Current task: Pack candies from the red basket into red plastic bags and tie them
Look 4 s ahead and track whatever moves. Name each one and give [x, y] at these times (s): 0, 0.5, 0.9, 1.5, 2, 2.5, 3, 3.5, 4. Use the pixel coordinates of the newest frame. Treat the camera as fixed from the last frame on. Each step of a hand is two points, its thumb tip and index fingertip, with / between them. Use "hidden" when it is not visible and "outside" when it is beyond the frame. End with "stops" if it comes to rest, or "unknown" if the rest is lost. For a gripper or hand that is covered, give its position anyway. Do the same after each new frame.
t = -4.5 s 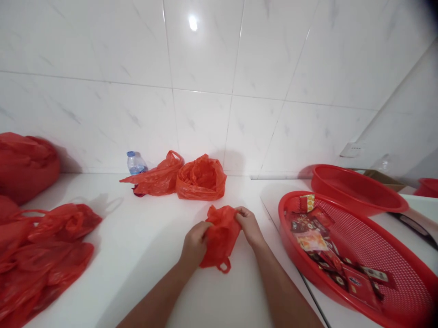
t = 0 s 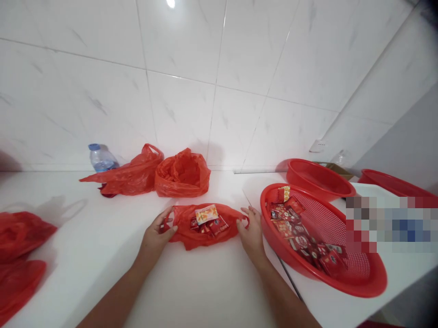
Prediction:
red plastic bag: [204, 228] [197, 215] [196, 218] [196, 214] [196, 224] [191, 217] [190, 228] [188, 229] [188, 231]
handful of candy packets: [207, 220] [199, 218] [197, 219] [197, 217] hidden hidden hidden hidden hidden
left hand: [178, 224]/[172, 207] [163, 202]/[155, 182] [159, 210]/[154, 193] [161, 203]/[154, 195] [145, 193]/[139, 180] unknown
right hand: [240, 219]/[241, 208] [239, 200]/[238, 206] [242, 207]/[238, 212] [235, 207]/[238, 213] [253, 188]/[252, 185] [211, 227]/[216, 196] [214, 199]/[211, 196] [202, 205]/[198, 208] [206, 197]/[200, 213]

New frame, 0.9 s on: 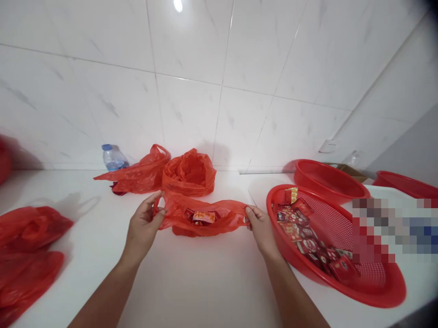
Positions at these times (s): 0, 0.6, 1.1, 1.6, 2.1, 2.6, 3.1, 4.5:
red plastic bag: [202, 217] [202, 213] [202, 222] [197, 216] [195, 227] [194, 228] [194, 230] [195, 236]
left hand: [166, 208]/[161, 191] [168, 202]/[162, 194] [153, 191]/[148, 178] unknown
right hand: [247, 207]/[243, 213] [241, 207]/[243, 213] [259, 188]/[258, 186] [217, 227]/[222, 195] [219, 199]/[216, 195] [207, 204]/[204, 207] [211, 197]/[205, 212] [208, 200]/[196, 208]

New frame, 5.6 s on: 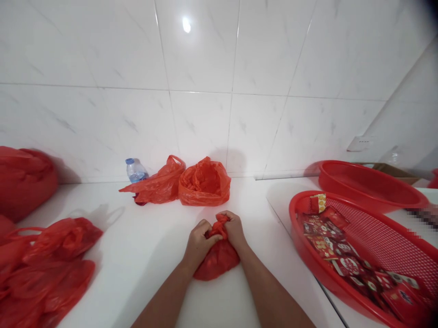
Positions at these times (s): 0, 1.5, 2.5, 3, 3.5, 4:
red plastic bag: [217, 255] [227, 251] [39, 291] hidden hidden hidden
left hand: [220, 235]/[209, 238] [217, 274]/[216, 231] [66, 261]/[47, 253] [160, 212]/[161, 201] [213, 185]/[209, 180] [208, 183]/[208, 184]
right hand: [222, 221]/[217, 218] [229, 216]/[227, 221] [228, 218]/[225, 219] [228, 217]/[225, 219] [228, 216]/[226, 212] [223, 216]/[231, 196]

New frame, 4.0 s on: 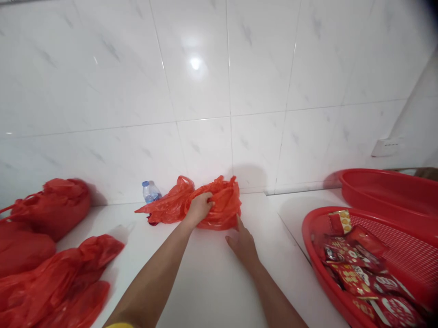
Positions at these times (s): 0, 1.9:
red plastic bag: [215, 200] [217, 271]
left hand: [213, 202]/[213, 203] [226, 299]/[233, 291]
right hand: [231, 237]/[238, 215] [218, 265]/[219, 266]

